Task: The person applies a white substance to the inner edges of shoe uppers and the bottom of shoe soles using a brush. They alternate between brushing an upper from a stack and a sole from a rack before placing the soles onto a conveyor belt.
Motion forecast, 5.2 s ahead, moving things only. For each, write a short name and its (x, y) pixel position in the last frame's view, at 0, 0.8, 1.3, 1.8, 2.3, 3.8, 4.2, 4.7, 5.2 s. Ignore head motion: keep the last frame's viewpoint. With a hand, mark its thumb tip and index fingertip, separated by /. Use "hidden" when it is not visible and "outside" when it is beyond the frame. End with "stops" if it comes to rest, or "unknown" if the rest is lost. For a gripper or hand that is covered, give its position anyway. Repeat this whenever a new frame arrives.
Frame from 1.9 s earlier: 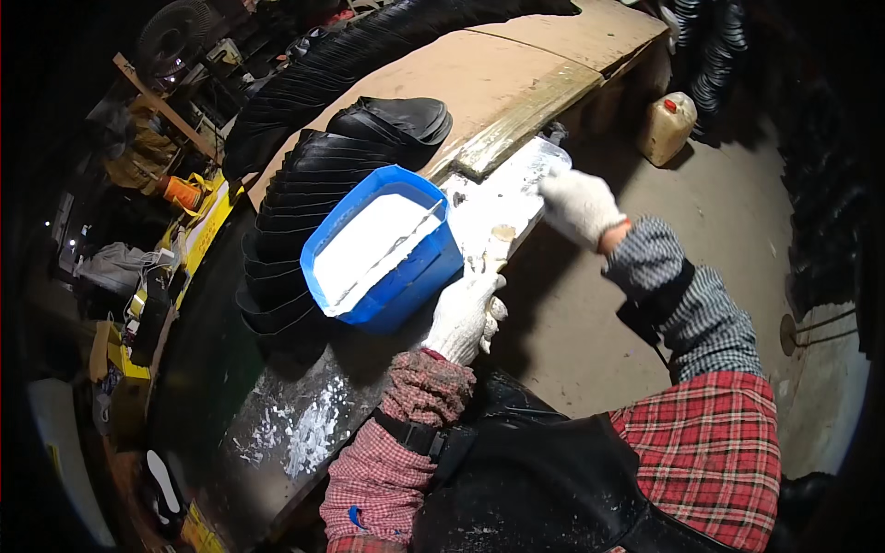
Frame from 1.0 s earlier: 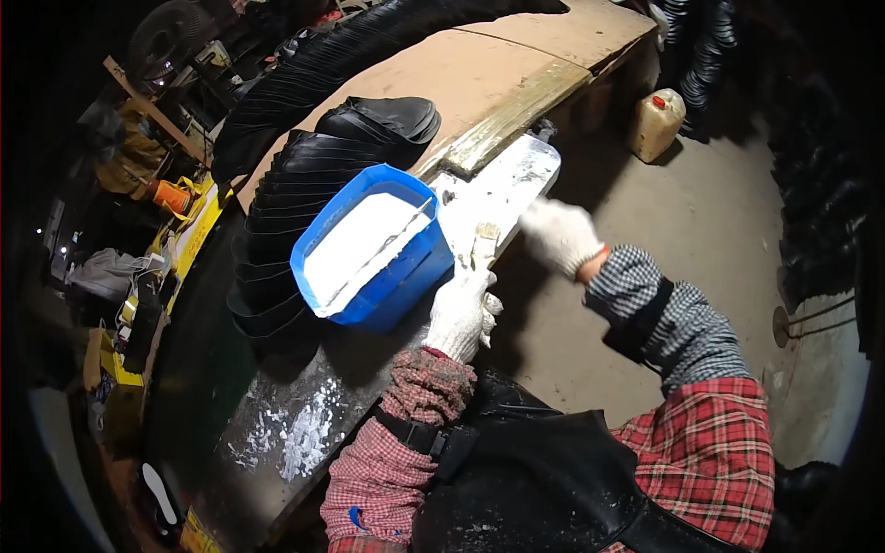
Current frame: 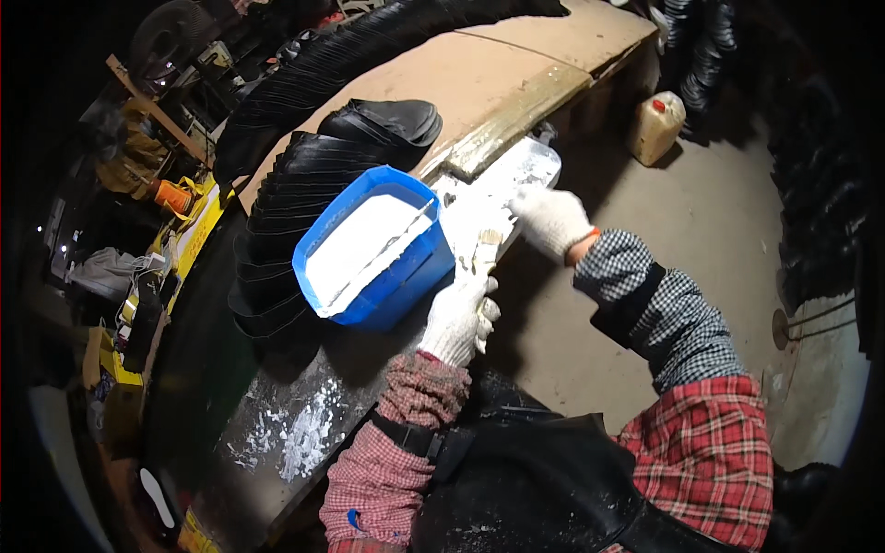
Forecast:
wooden-handled paintbrush: (484, 257) (496, 265) (499, 256) (494, 259) (490, 260) (476, 259) (474, 263) (472, 349) (307, 383)
small metal scraper: hidden (525, 187) (571, 251) (545, 194) hidden (498, 248) (482, 210) (464, 169) hidden
left hand: (482, 276)/(494, 289) (495, 291)/(500, 302) (493, 288)/(497, 304) (495, 286)/(494, 294) (489, 288)/(490, 299) (480, 291)/(477, 298) (478, 290)/(472, 301) (449, 384)/(451, 388) (332, 430)/(338, 407)
right hand: (526, 217)/(517, 213) (535, 190)/(535, 186) (571, 251)/(582, 260) (545, 216)/(543, 209) (524, 225)/(519, 219) (523, 252)/(511, 240) (524, 230)/(516, 219) (490, 170)/(491, 159) (421, 334)/(396, 312)

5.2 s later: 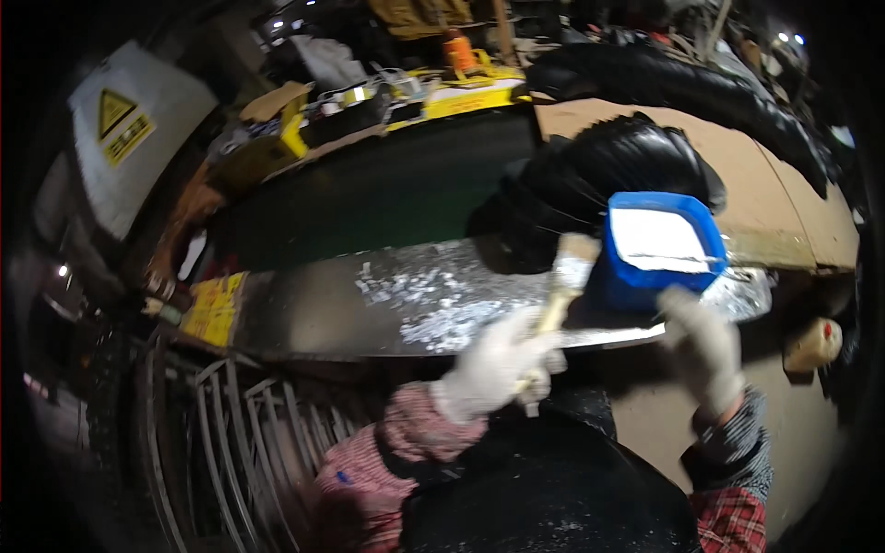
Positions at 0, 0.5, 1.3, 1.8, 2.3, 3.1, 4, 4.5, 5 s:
wooden-handled paintbrush: (564, 288) (602, 293) (692, 239) (723, 287) (433, 246) (413, 388) (446, 287) (536, 296) (495, 294)
black shoe upper: hidden (523, 234) (400, 270) (412, 288) (403, 326) (411, 279) (431, 342) (315, 232) (285, 227)
left hand: (553, 338)/(559, 325) (484, 256)/(498, 260) (383, 329)/(383, 312) (377, 289)/(381, 271) (406, 340)/(412, 338) (390, 300)/(400, 316) (434, 360)/(447, 341) (319, 247)/(322, 246) (390, 502)/(391, 499)
right hand: (666, 334)/(663, 304) (603, 343)/(609, 317) (698, 229)/(702, 229) (740, 290)/(738, 285) (451, 271)/(451, 246) (441, 411)/(440, 393) (456, 333)/(450, 306) (549, 312)/(553, 299) (514, 295)/(512, 272)

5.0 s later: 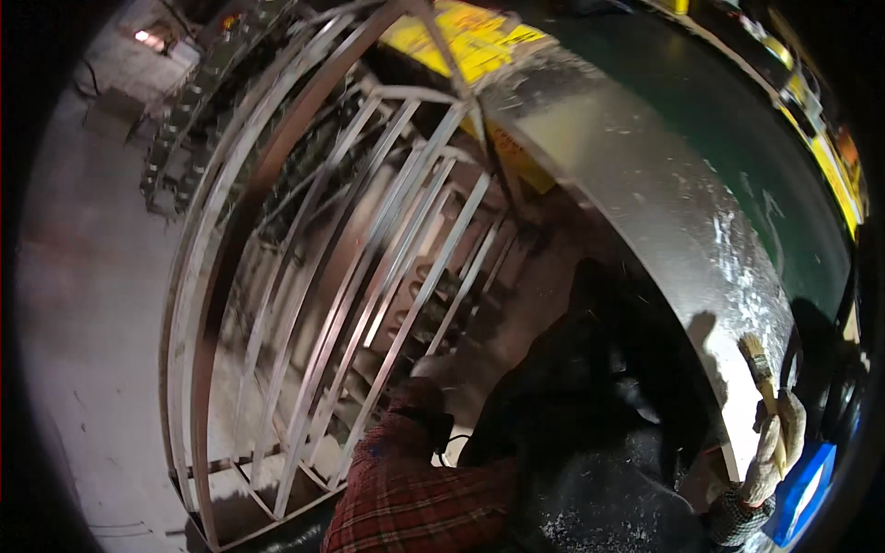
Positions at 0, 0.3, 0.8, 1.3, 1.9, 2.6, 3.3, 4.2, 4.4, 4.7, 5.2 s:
wooden-handled paintbrush: (766, 387) (768, 373) (736, 404) hidden hidden (785, 334) (721, 443) (746, 404) (798, 464) hidden (803, 500)
black shoe upper: (612, 41) (595, 18) outside stops
white shoe sole on a last: hidden hidden hidden (513, 236) (573, 250) (609, 306) (638, 286) (592, 195) (568, 90) (559, 0) (559, 0)
black shoe upper: hidden hidden hidden hidden hidden hidden hidden hidden hidden (798, 363) (743, 246)
left hand: (458, 373)/(459, 366) (415, 354)/(409, 358) (399, 363)/(413, 358) (489, 340)/(541, 325) (607, 316)/(635, 380) (606, 313)/(642, 355) (635, 318)/(670, 339) (623, 217)/(650, 262) (599, 108)/(613, 131) (784, 278)/(789, 282) (706, 204)/(710, 207)
right hand: (775, 417)/(785, 393) (775, 405)/(787, 380) (739, 432)/(751, 412) unknown

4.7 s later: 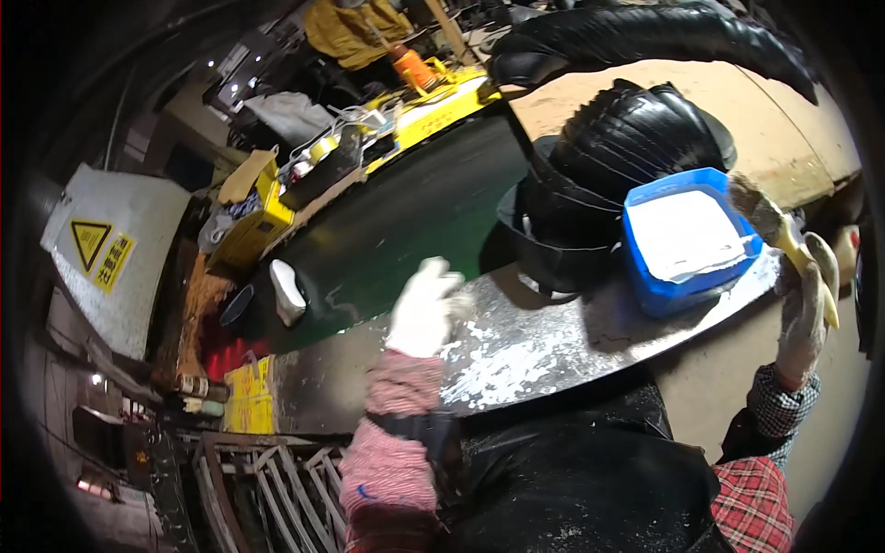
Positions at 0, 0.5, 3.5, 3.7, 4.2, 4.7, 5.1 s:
wooden-handled paintbrush: (783, 235) (717, 231) (495, 386) (473, 404) (447, 453) (533, 365) (720, 222)
black shoe upper: (546, 256) (408, 323) hidden hidden (271, 294) stops
white shoe sole on a last: hidden hidden hidden hidden hidden (416, 497) (445, 376)
left hand: (436, 290)/(447, 278) (357, 360)/(362, 356) (427, 514)/(437, 508) outside outside (420, 535)/(441, 508) (410, 455)/(450, 405)
right hand: (809, 268)/(802, 239) (723, 223)/(726, 219) (535, 398)/(520, 368) (487, 413)/(472, 385) (474, 471)/(456, 450) (571, 388)/(559, 363) (721, 206)/(724, 205)

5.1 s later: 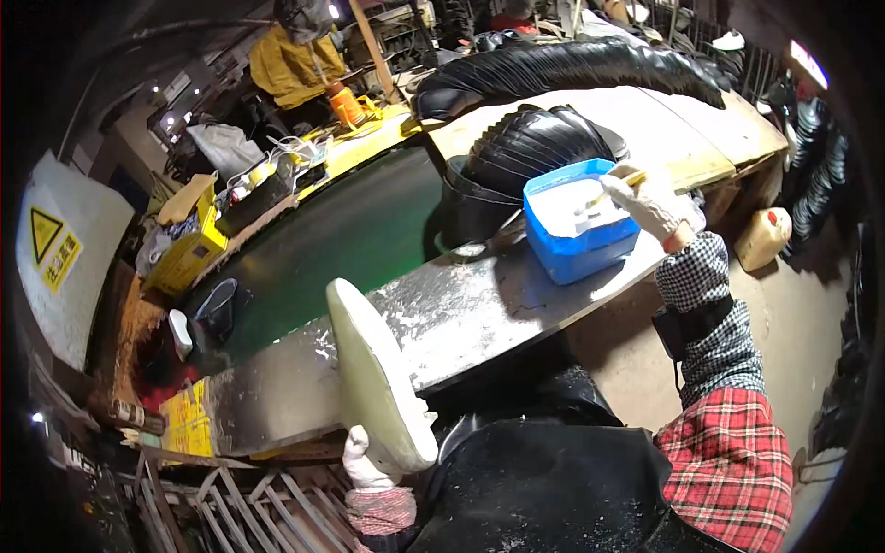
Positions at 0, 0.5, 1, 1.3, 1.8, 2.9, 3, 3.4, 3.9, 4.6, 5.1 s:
wooden-handled paintbrush: (608, 195) (413, 361) (363, 316) (386, 423) (418, 455) (643, 95) (617, 107) (548, 108) (532, 58) (628, 184) (404, 323)
white shoe sole on a last: (380, 373) (397, 419) (427, 415) (419, 398) (422, 398) (228, 305) stops
short stack of black shoe uppers: (526, 159) (526, 159) (526, 159) (526, 159) (526, 159) (526, 159) (526, 159) (493, 171) (469, 207) stops
black shoe upper: hidden hidden hidden hidden hidden hidden hidden (430, 216) (358, 262) (314, 381) (372, 414)
left hand: (357, 434)/(390, 389) (358, 457)/(398, 434) (370, 457)/(409, 438) (359, 450)/(389, 421) (359, 449)/(398, 421) (362, 256)/(374, 258) (400, 245)/(415, 245) (421, 237)/(428, 231) (362, 295)/(341, 284) (299, 387)/(288, 376) (398, 445)/(392, 434)
right hand: (606, 181)/(611, 182) (440, 372)/(425, 348) (365, 318)/(370, 317) (388, 423)/(395, 419) (444, 451)/(435, 439) (628, 105)/(633, 94) (601, 117)/(612, 108) (532, 123)/(539, 114) (530, 85)/(527, 79) (636, 186)/(637, 182) (441, 349)/(426, 321)

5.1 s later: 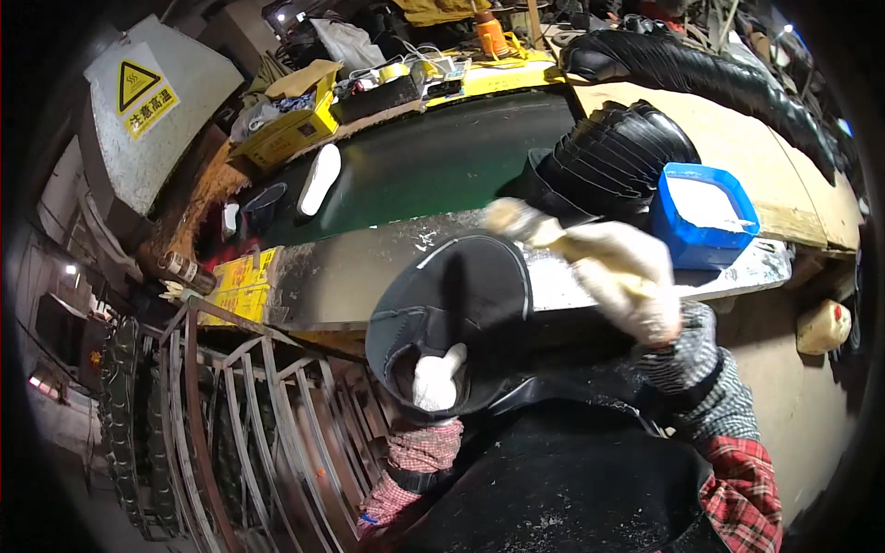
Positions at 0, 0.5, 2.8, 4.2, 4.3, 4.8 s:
wooden-handled paintbrush: (550, 235) (529, 222) (493, 336) (745, 199) (738, 206) (528, 294)
black shoe upper: (449, 325) (459, 291) hidden (332, 172) stops
white shoe sole on a last: hidden hidden hidden (456, 298) (474, 293) (460, 333)
left hand: (462, 364)/(460, 351) (473, 338)/(475, 335) (433, 536)/(442, 531) (409, 353)/(459, 323) (429, 321)/(481, 310) (417, 366)/(474, 349)
right hand: (577, 271)/(572, 241) (548, 256)/(535, 227) (508, 337)/(519, 313) (757, 192)/(758, 194) (736, 197)/(742, 199) (549, 314)/(538, 286)

